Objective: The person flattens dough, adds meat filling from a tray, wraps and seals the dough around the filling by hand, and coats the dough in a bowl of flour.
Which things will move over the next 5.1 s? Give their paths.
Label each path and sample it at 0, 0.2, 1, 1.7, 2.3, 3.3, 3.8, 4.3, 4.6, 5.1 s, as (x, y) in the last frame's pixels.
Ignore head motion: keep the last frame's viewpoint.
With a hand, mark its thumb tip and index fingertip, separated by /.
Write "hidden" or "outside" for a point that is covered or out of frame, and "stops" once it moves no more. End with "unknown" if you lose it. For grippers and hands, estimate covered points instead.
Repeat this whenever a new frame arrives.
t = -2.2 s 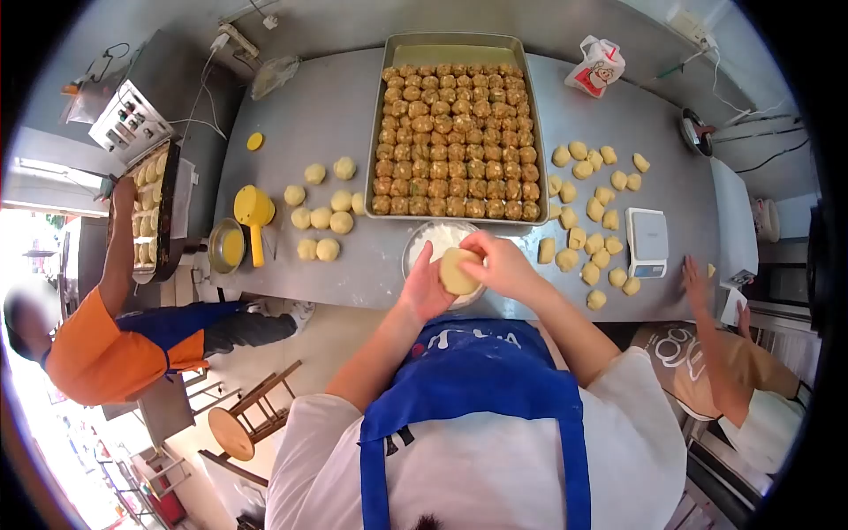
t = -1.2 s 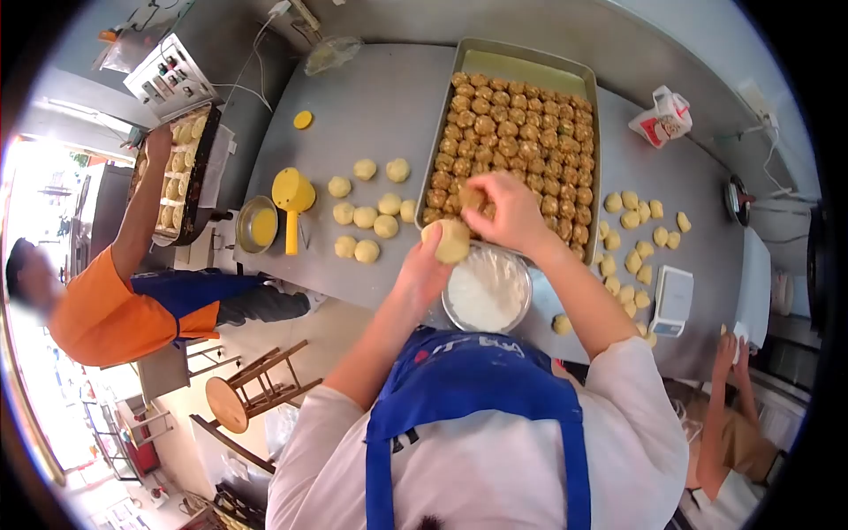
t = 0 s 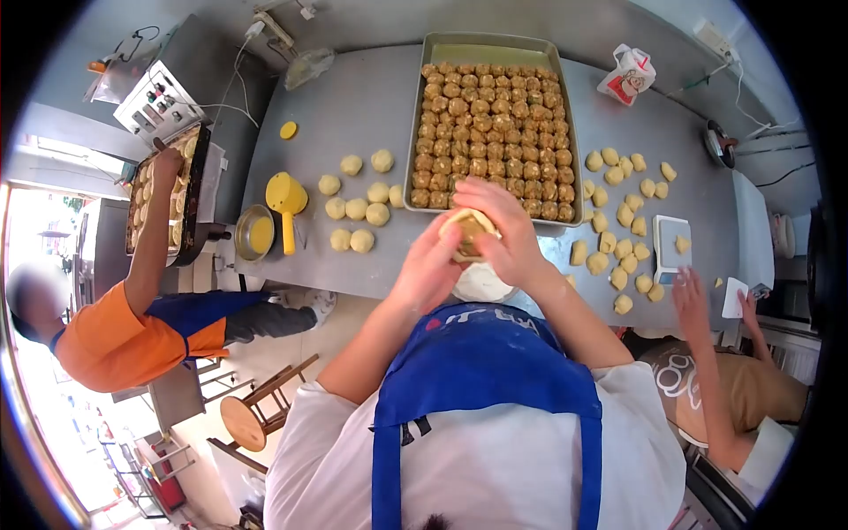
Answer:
pale yellow dough piece: (469, 232) (491, 225) (479, 218) (473, 247) (428, 263) (363, 241) stops
pale yellow dough piece: (578, 252) (578, 252) (578, 252) (578, 252) (578, 252) (502, 261) (492, 254) (480, 246) (470, 240) (450, 187)
brown meat filling ball: (469, 236) (489, 227) (484, 215) hidden hidden hidden hidden hidden hidden hidden
left hand: (454, 222)/(474, 204) (470, 218)/(487, 193) (459, 226)/(464, 192) (469, 232)/(479, 209) (416, 231)/(438, 229) (372, 245)/(375, 236) (433, 211)/(482, 225) (399, 217)/(456, 205) (426, 194)/(484, 202) (411, 173)/(444, 168)
right hand: (471, 234)/(465, 208) (492, 222)/(484, 194) (492, 201)/(477, 190) (479, 235)/(461, 226) (429, 267)/(415, 242) (500, 265)/(505, 255) (448, 267)/(450, 216) (438, 228)/(436, 233) (452, 186)/(442, 178) (458, 122)/(463, 121)

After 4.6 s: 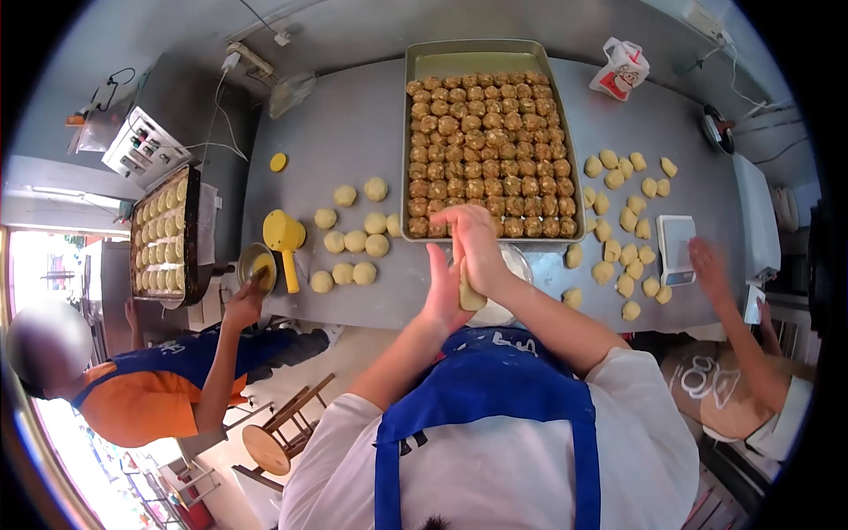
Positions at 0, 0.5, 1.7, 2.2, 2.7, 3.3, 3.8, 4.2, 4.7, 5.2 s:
pale yellow dough piece: (470, 288) (441, 197) (497, 303) (478, 338) (474, 357) (449, 376) (421, 359) (423, 350) (425, 339) (429, 335)
brown meat filling ball: hidden hidden (488, 277) (479, 281) (479, 293) (463, 303) (456, 309) (460, 305) (464, 300) (467, 296)
left hand: (421, 242)/(483, 236) (405, 215)/(438, 204) (471, 263)/(491, 249) (453, 273)/(476, 247) (455, 291)/(479, 256) (442, 308)/(457, 248) (451, 319)/(436, 251) (452, 314)/(440, 249) (445, 307)/(449, 248) (447, 297)/(458, 248)
right hand: (448, 230)/(436, 220) (448, 156)/(454, 152) (484, 306)/(485, 254) (461, 293)/(462, 263) (463, 297)/(468, 273) (487, 321)/(499, 289) (492, 300)/(496, 293) (492, 295)/(493, 288) (493, 286)/(493, 279) (488, 287)/(490, 278)

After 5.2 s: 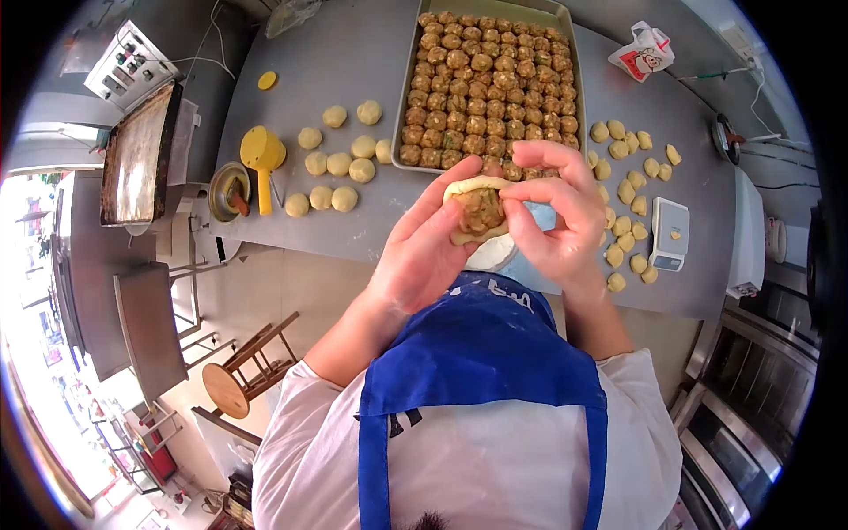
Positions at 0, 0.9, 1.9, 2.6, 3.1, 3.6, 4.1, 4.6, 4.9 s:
pale yellow dough piece: (477, 208) (466, 214) (463, 213) (488, 205) (477, 192) (458, 190) (463, 200) (467, 210) (459, 205)
brown meat filling ball: (480, 211) (460, 221) (456, 221) (490, 204) (487, 198) hidden hidden hidden hidden
left hand: (459, 205)/(472, 160) (481, 238)/(466, 168) (469, 240)/(468, 172) (469, 185)/(499, 178) (464, 184)/(490, 168) (460, 204)/(472, 177) (461, 218)/(463, 172) (465, 205)/(475, 163) (461, 203)/(482, 177)
right hand: (507, 203)/(512, 191) (496, 232)/(501, 218) (494, 219)/(503, 214) (568, 278)/(576, 264) (507, 208)/(508, 168) (475, 192)/(455, 183) (467, 201)/(448, 201) (475, 196)/(452, 181) (478, 193)/(450, 180)

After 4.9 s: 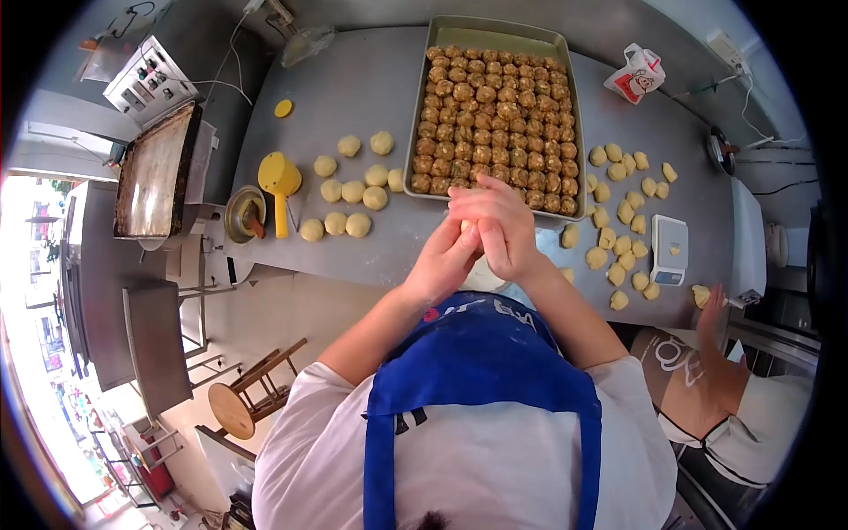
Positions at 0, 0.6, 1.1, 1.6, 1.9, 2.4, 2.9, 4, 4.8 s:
pale yellow dough piece: (468, 228) (436, 229) (348, 164) stops
pale yellow dough piece: (566, 276) (566, 276) (566, 276) (561, 260) (557, 249) hidden hidden (427, 228) (520, 208)
left hand: (471, 223)/(489, 200) (409, 190)/(440, 185) (374, 173)/(365, 163) (455, 215)/(484, 228) (448, 223)/(475, 227) (404, 215)/(483, 225) (434, 203)/(489, 201) (408, 213)/(422, 207) (503, 181)/(524, 187)
right hand: (485, 213)/(461, 201) (427, 216)/(411, 193) (493, 291)/(494, 265) (547, 280)/(549, 261) (547, 251)/(558, 238) (409, 313)/(394, 233) (437, 217)/(423, 211) (516, 112)/(517, 108) (518, 224)/(512, 197)

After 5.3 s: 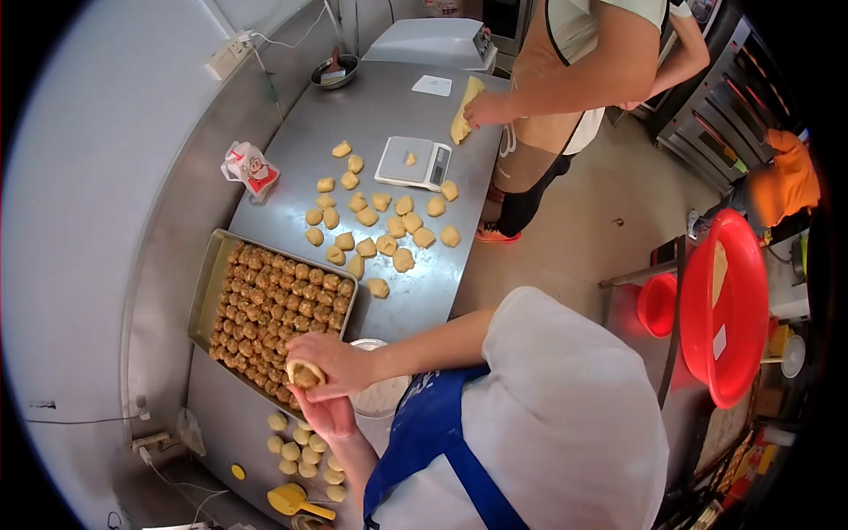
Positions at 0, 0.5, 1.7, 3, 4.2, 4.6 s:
pale yellow dough piece: (306, 374) (309, 391) hidden (357, 391) (260, 464) (260, 464)
pale yellow dough piece: (378, 288) (378, 288) (378, 288) (378, 288) (376, 283) (387, 302)
left hand: (292, 385)/(299, 362) (294, 402)/(302, 377) (289, 406)/(290, 382) (302, 431)/(303, 418) (320, 412)/(329, 389) (333, 429)/(335, 412)
right hand: (306, 390)/(297, 364) (307, 398)/(304, 391) (284, 393)/(282, 400) (302, 435)/(287, 436) (363, 295)/(366, 283) (380, 310)/(374, 300)

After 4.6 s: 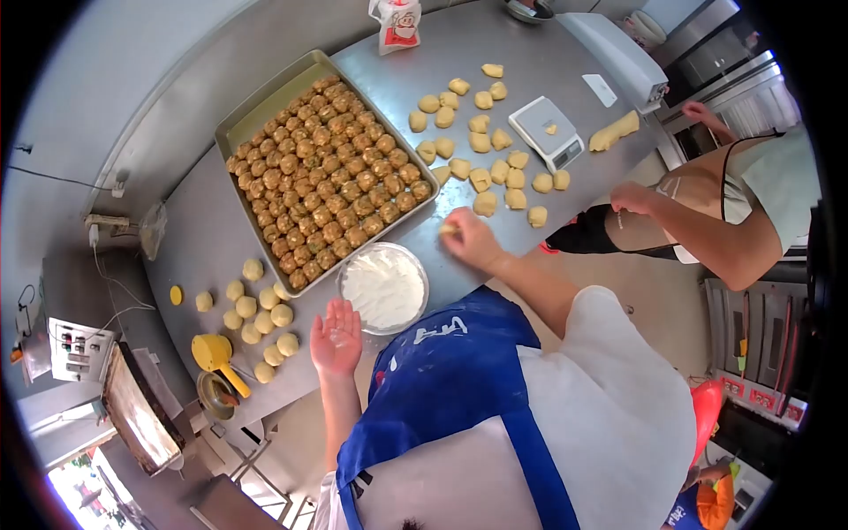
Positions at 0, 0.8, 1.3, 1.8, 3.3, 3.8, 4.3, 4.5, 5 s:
pale yellow dough piece: (449, 231) hidden hidden (356, 322) (302, 381) (362, 275) (339, 270) (336, 270) (312, 279)
left hand: (318, 317)/(331, 302) (289, 306)/(345, 276) (269, 333)/(299, 287) (286, 301)/(355, 268) (279, 403)/(283, 389) (320, 282)/(346, 262) (323, 274)/(347, 252) (322, 279)/(347, 259) (293, 289)/(314, 261)
right hand: (447, 236)/(450, 223) (324, 345)/(309, 319) (300, 329)/(306, 325) (316, 296)/(303, 278) (237, 232)/(237, 216) (350, 290)/(342, 258) (349, 279)/(353, 253) (335, 293)/(331, 273) (314, 288)/(305, 268)

